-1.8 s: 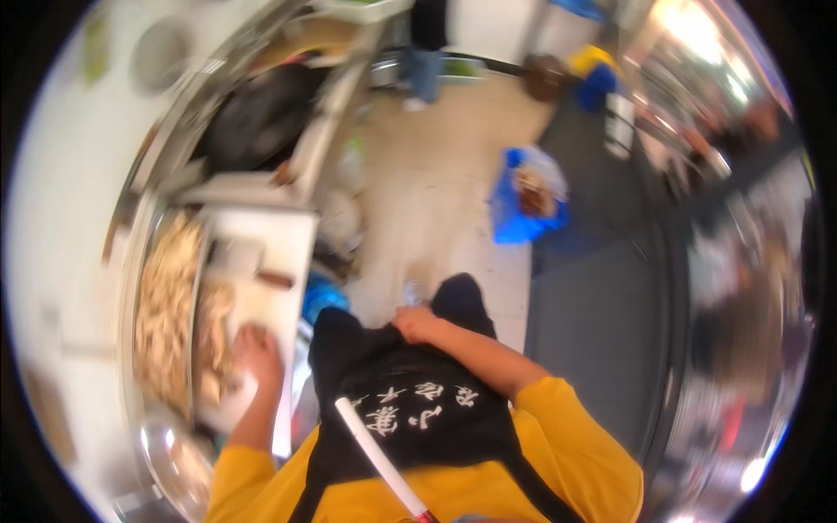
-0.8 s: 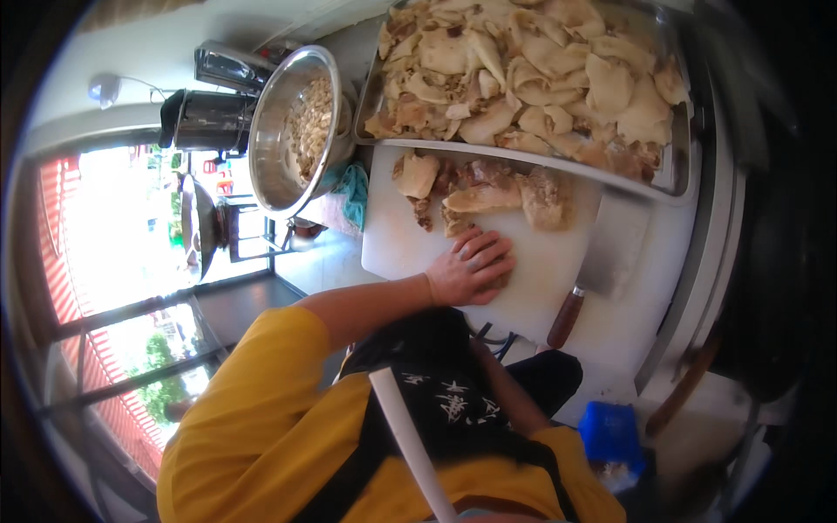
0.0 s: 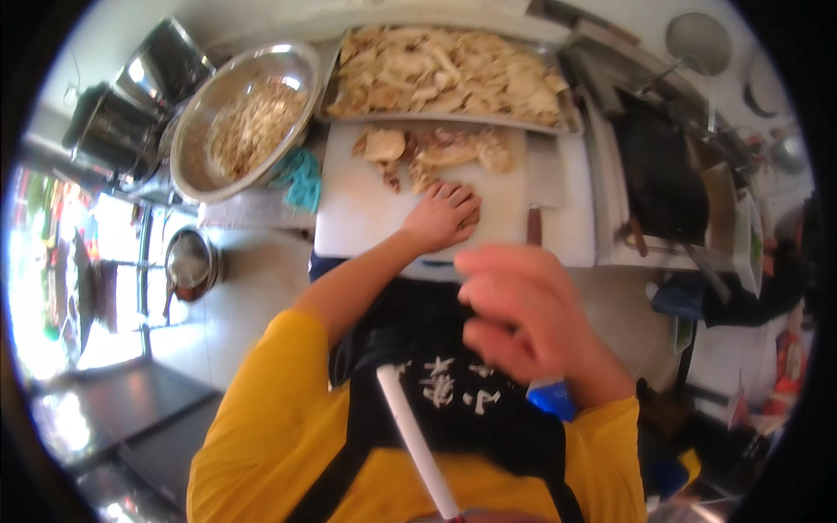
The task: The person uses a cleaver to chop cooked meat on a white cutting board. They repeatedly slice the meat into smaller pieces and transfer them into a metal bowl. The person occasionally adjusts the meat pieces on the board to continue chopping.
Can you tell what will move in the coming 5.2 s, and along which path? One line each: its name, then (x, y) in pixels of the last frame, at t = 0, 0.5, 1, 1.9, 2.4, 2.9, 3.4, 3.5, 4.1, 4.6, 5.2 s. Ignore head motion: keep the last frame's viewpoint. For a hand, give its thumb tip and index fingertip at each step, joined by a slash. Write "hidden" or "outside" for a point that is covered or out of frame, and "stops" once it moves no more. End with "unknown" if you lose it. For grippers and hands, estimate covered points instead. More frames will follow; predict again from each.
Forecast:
white cigarette: (417, 442) (428, 382) hidden hidden hidden hidden hidden hidden hidden hidden hidden
left hand: (470, 226)/(477, 198) (467, 226)/(474, 199) (463, 240)/(472, 210) (477, 241)/(481, 214) (475, 237)/(477, 210) (474, 234)/(478, 209) (480, 230)/(483, 199) (480, 231)/(484, 194) (453, 224)/(450, 183) (447, 231)/(444, 191) (445, 231)/(444, 193)
right hand: (467, 318)/(466, 296) (467, 487)/(474, 511) (612, 41)/(610, 34) unknown

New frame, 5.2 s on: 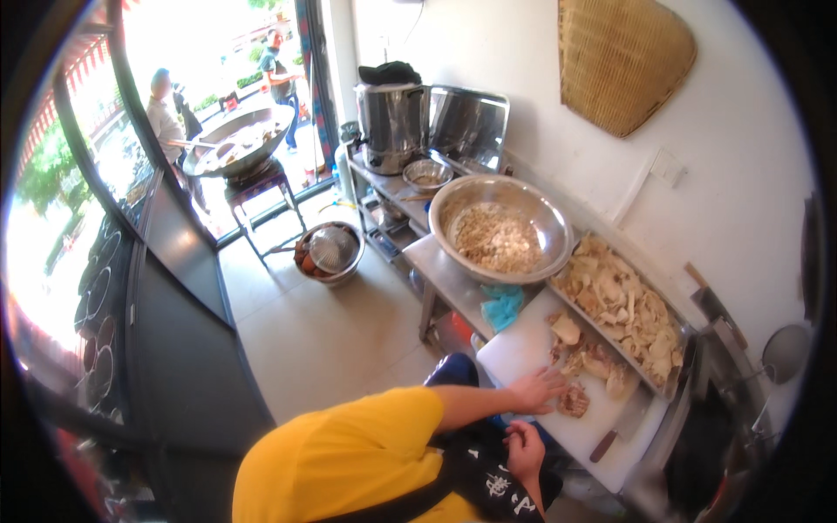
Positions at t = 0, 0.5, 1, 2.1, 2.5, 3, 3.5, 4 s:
cleaver with wooden handle: (625, 424) (625, 424) (625, 424) (625, 424) (628, 424) (609, 432) (596, 418) (586, 411)
left hand: (549, 410)/(569, 386) (547, 410)/(567, 387) (548, 413)/(567, 389) (543, 397)/(566, 375) (567, 415)/(587, 397) (569, 414)/(585, 398) (564, 408)/(579, 391) (566, 409)/(579, 394)
right hand: (514, 435)/(511, 425) (511, 436)/(508, 428) (512, 439)/(509, 430) (527, 445)/(527, 439) (599, 446)/(614, 437) (584, 461)/(600, 455) (573, 461)/(596, 442) (566, 453)/(586, 431)

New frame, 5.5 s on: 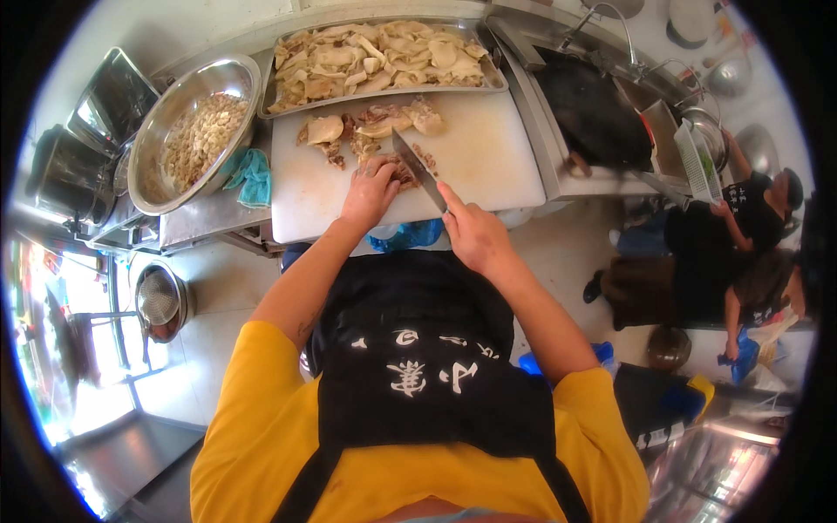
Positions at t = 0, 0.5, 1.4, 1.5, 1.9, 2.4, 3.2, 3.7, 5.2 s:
cleaver with wooden handle: (420, 173) (436, 172) (434, 153) (431, 147) (439, 152) (417, 166) (391, 160) (400, 162) (408, 165)
left hand: (397, 185)/(397, 168) (408, 186)/(404, 177) (353, 210)/(347, 204) (336, 215)/(329, 211) (333, 201)/(330, 191) (397, 191)/(390, 159) (380, 191)/(375, 153) (394, 186)/(389, 161) (391, 184)/(390, 159)
right hand: (447, 220)/(443, 182) (459, 208)/(456, 178) (460, 187)/(451, 157) (456, 182)/(446, 153) (458, 189)/(451, 157) (442, 214)/(438, 175) (423, 215)/(418, 174) (433, 219)/(430, 182) (436, 222)/(433, 184)

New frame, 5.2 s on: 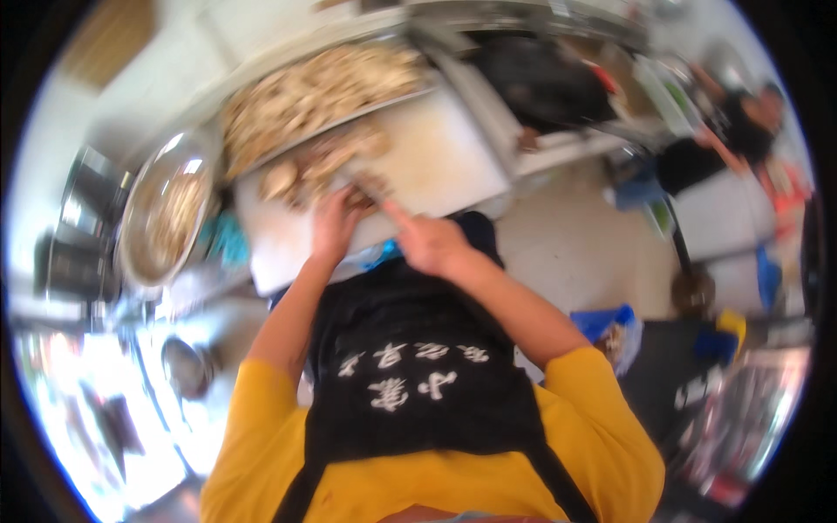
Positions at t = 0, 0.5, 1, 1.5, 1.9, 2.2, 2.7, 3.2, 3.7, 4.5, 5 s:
cleaver with wooden handle: (366, 190) (366, 197) (368, 198) (368, 195) (356, 193) (373, 209) (264, 188) (254, 153) (291, 137) (383, 182) (413, 190)
bunch of sliced cooked meat strips: (366, 192) (364, 193) (360, 196) (358, 196) (357, 201) (357, 199) (360, 218) (360, 218) (360, 218) (370, 193) (375, 194)
left hand: (355, 211)/(347, 188) (358, 210)/(350, 191) (358, 209)/(352, 195) (355, 210)/(351, 204) (354, 209)/(350, 207) (373, 213)/(373, 209) (278, 267)/(274, 262) (295, 265)/(284, 257) (289, 276)/(284, 269) (360, 190)/(342, 170) (387, 198)/(359, 174)
right hand: (402, 238)/(389, 203) (406, 241)/(392, 204) (408, 239)/(393, 204) (406, 236)/(392, 198) (401, 243)/(386, 205) (421, 235)/(405, 203) (316, 198)/(286, 174) (292, 154)/(268, 136) (332, 153)/(311, 127) (430, 223)/(413, 196) (439, 227)/(442, 198)

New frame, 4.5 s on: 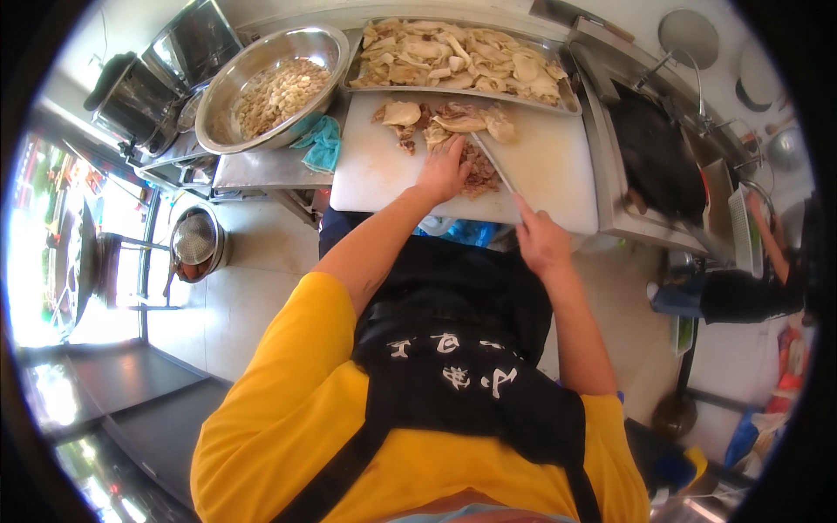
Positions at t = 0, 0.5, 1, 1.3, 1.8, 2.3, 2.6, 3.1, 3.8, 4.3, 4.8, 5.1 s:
cleaver with wooden handle: (497, 167) (518, 189) (477, 194) (423, 132) (409, 85) (472, 156) (463, 167) (431, 139) (420, 157) (427, 165) (453, 159) (437, 159)
bunch of sliced cooked meat strips: (477, 171) (479, 175) (473, 169) (412, 124) (288, 91) (288, 91) (288, 91) hidden hidden hidden hidden hidden
small dark strip of cooked meat: (405, 140) (405, 140) (405, 140) (405, 140) (405, 140) (405, 135) (407, 147) (416, 163) (411, 164) (410, 166) (421, 162) (417, 167)
left hand: (468, 164)/(461, 138) (491, 184)/(475, 150) (489, 172)/(471, 144) (417, 102)/(403, 88) (366, 82)/(365, 81) (417, 148)/(414, 130) (422, 161)/(413, 140) (406, 164)/(405, 156) (401, 164)/(401, 161) (401, 167)/(401, 161) (428, 173)/(424, 158) (423, 173)/(409, 155)
right hand: (519, 226)/(518, 194) (525, 234)/(536, 210) (476, 236)/(488, 208) (435, 189)/(441, 149) (433, 125)/(435, 97) (498, 212)/(502, 178) (485, 217)/(490, 183) (464, 208)/(460, 169) (459, 206)/(446, 171) (463, 207)/(455, 171) (480, 211)/(480, 175) (466, 221)/(460, 184)

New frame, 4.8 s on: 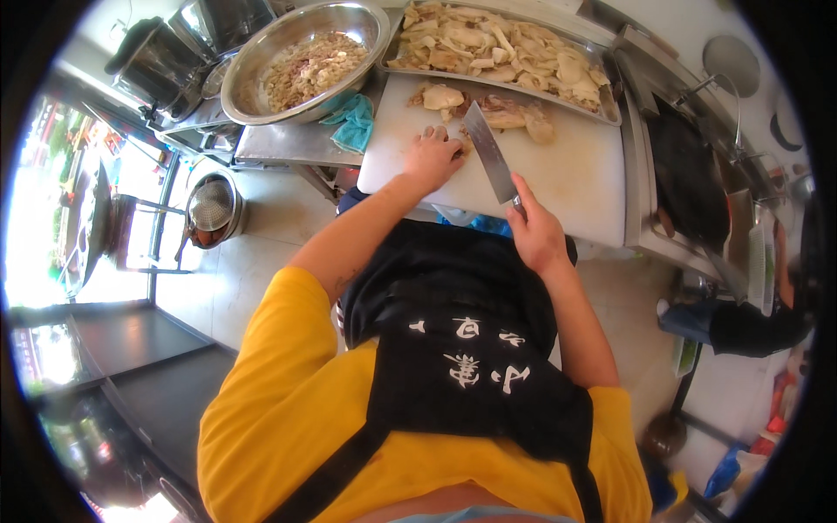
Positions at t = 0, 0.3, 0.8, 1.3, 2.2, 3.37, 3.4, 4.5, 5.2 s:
cleaver with wooden handle: (489, 154) (473, 153) (460, 159) (445, 162) (565, 202) (532, 127) (536, 131) (506, 182) (509, 175)
small ragged piece of cooked meat: (471, 129) (471, 129) (471, 129) (471, 129) (471, 129) (471, 129) (473, 130) (475, 158) (475, 165)
left hand: (461, 164)/(458, 148) (455, 164)/(442, 143) (433, 172)/(434, 156) (428, 175)/(426, 163) (439, 164)/(434, 131) (456, 122)/(458, 113) (462, 126)/(465, 114) (477, 161)/(476, 152) (480, 173)/(481, 165)
right hand: (511, 212)/(515, 174) (495, 220)/(494, 181) (484, 222)/(483, 183) (476, 228)/(472, 189) (565, 248)/(579, 227) (530, 183)/(548, 155) (533, 187)/(550, 159) (523, 234)/(530, 208) (531, 226)/(535, 193)

